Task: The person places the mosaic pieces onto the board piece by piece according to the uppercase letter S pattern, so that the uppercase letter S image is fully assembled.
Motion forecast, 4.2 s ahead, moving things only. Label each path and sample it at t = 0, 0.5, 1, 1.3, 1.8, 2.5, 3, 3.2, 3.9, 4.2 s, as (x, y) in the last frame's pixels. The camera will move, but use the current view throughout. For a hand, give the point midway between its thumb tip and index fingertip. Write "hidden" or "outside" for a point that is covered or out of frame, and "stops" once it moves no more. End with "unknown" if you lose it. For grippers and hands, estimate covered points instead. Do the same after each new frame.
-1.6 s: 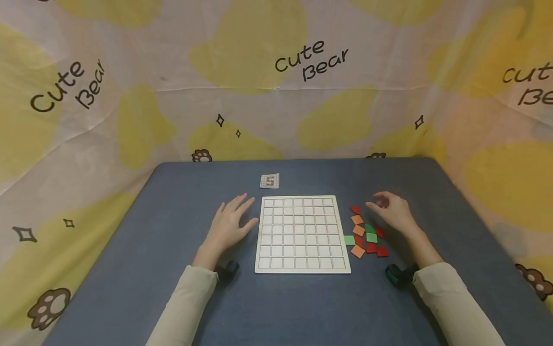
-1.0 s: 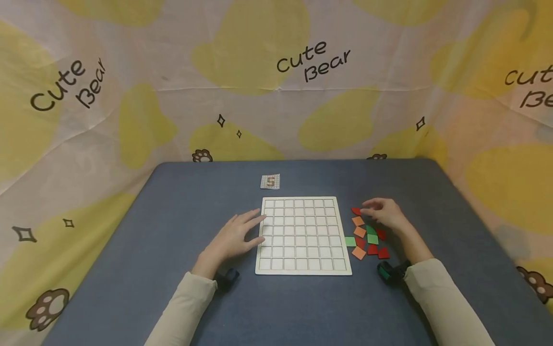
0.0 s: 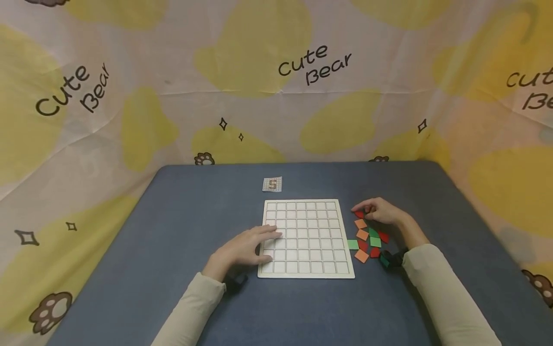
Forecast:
red quarter-circle tile: (359, 214) (361, 213) (362, 214) (362, 214) (361, 213) (354, 211) (346, 212) (341, 212) (325, 213) (317, 212)
left hand: (273, 248) (273, 253) (275, 260) (276, 260) stops
right hand: (357, 215) (359, 215) (360, 217) (359, 217) (359, 217) (351, 215) (344, 215) (340, 215) (323, 216) (315, 215)

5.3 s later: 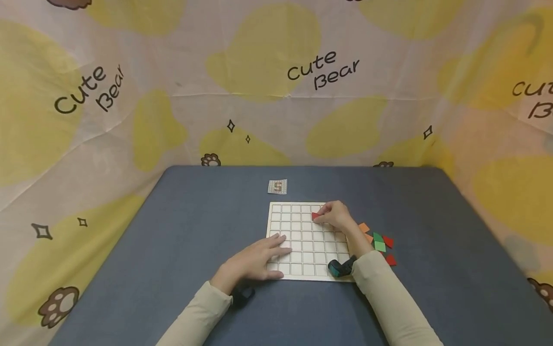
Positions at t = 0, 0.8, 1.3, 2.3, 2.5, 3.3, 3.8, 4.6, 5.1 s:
right hand: (314, 219) (314, 219) (314, 219) (331, 219) (337, 220) (357, 225) (362, 228) stops

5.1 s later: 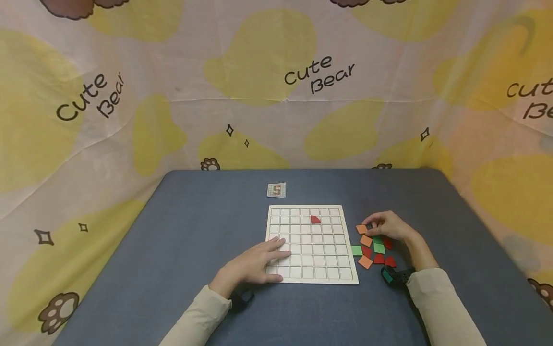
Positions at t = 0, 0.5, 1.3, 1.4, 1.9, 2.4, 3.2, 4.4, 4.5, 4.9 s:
orange square tile: (362, 229) (358, 225) (344, 222) (342, 222) (331, 223) (325, 219) (309, 214) (305, 219) stops
right hand: (361, 231) (358, 228) (343, 225) (342, 225) (331, 226) (323, 220) (308, 217) (304, 220) stops

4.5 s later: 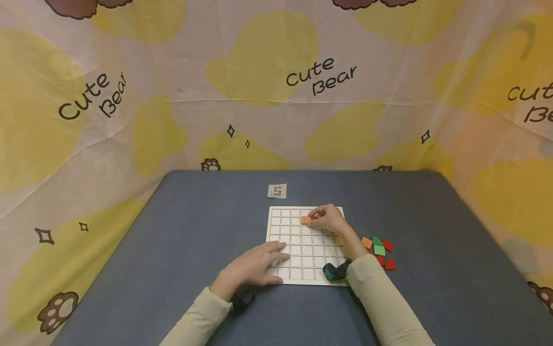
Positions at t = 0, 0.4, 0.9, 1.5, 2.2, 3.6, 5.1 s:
right hand: (305, 221) (305, 221) (309, 219) (321, 223) (334, 231) (361, 253) (367, 255)

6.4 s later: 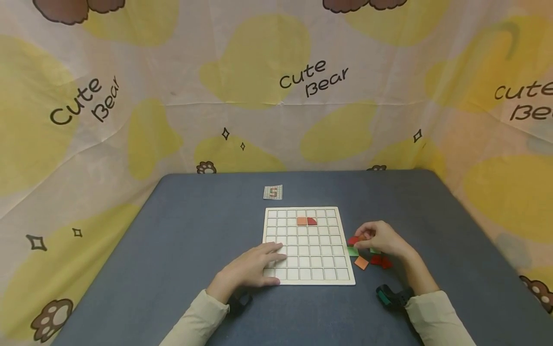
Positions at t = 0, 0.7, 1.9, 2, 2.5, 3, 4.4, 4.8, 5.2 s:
red quarter-circle tile: (353, 240) (342, 235) (326, 230) (326, 230) (318, 229) (312, 226) (298, 220) (294, 220) (291, 221)
right hand: (352, 244) (343, 238) (326, 233) (326, 232) (319, 231) (311, 229) (297, 222) (293, 222) (290, 222)

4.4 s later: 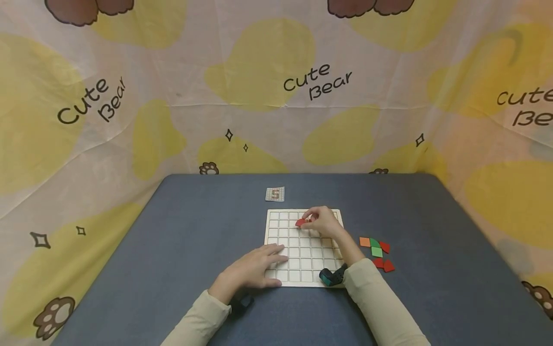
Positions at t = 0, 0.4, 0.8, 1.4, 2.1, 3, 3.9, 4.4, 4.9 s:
right hand: (299, 224) (295, 223) (292, 223) (292, 224) (293, 224) (300, 225) (324, 236) (338, 245) (348, 248)

